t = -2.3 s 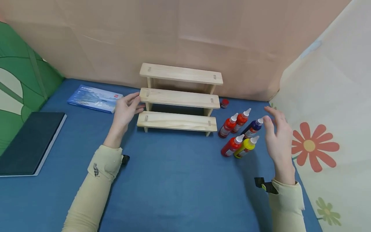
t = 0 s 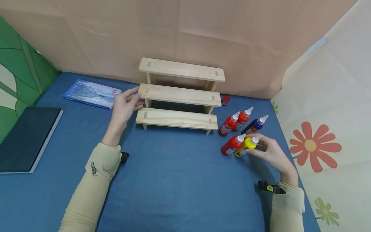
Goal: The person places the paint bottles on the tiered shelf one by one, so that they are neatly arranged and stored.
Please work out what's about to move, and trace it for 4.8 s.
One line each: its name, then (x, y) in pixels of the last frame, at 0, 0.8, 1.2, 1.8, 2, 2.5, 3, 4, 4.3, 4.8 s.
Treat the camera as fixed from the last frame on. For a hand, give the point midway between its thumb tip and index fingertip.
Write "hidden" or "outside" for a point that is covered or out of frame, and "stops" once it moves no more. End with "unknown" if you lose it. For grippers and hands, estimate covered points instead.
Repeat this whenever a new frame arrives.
yellow paint bottle: (246, 146) (251, 143) (256, 140) (259, 136) (260, 134) (261, 127) (260, 123) (250, 107) (247, 105) (242, 101)
right hand: (243, 143) (248, 139) (253, 136) (258, 134) (258, 132) (258, 124) (258, 118) (249, 103) (246, 100) (240, 96)

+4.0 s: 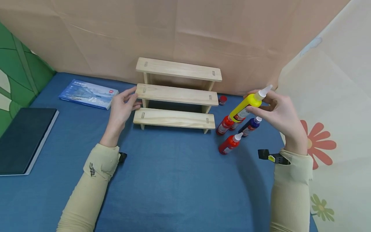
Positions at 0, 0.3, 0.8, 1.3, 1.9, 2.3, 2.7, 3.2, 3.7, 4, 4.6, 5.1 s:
yellow paint bottle: (247, 106) (243, 104) (239, 100) (234, 96) (227, 90) (223, 86) (220, 84) (217, 83) (213, 83) (210, 85) stops
right hand: (246, 102) (243, 100) (237, 95) (231, 91) (225, 85) (221, 81) (218, 79) (215, 77) (211, 78) (208, 81) (206, 83) (205, 82)

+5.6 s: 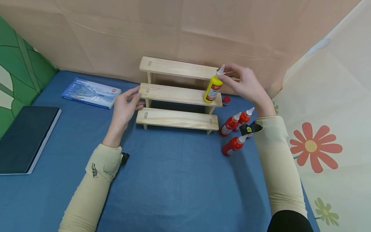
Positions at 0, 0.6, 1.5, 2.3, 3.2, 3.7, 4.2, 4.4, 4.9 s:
right hand: (217, 74) (228, 69) (247, 96) (249, 122) (238, 134) (234, 140) (232, 142) stops

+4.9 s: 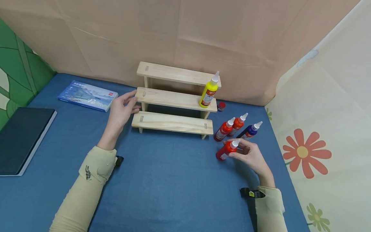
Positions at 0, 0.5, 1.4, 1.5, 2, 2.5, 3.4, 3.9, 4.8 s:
red paint bottle: (227, 150) (226, 149) (225, 141) (225, 140) (224, 135) (221, 132) (211, 122) (206, 117) (200, 105)
right hand: (226, 147) (226, 146) (226, 136) (226, 134) (225, 130) (221, 126) (212, 116) (207, 110) (200, 98)

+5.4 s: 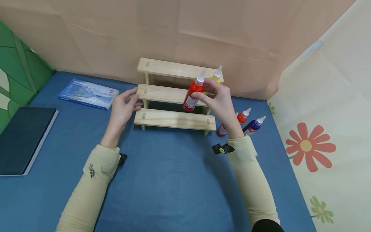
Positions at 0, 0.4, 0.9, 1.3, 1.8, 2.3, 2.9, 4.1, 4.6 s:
red paint bottle: (194, 95) (190, 89) (187, 86) (183, 87) stops
right hand: (193, 87) (188, 82) (184, 80) (180, 81) (179, 80) (179, 80) (187, 83) (233, 89) (261, 93)

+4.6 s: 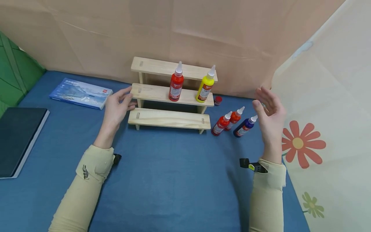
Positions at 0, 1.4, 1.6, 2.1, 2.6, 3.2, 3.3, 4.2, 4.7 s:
dark blue paint bottle: (245, 127) (245, 127) (245, 127) (245, 126) (245, 126) (250, 124) (251, 123) (252, 117) (250, 116)
right hand: (254, 93) (246, 117) (245, 118) (244, 120) (245, 120) (248, 117) (249, 116) (252, 109) (250, 108)

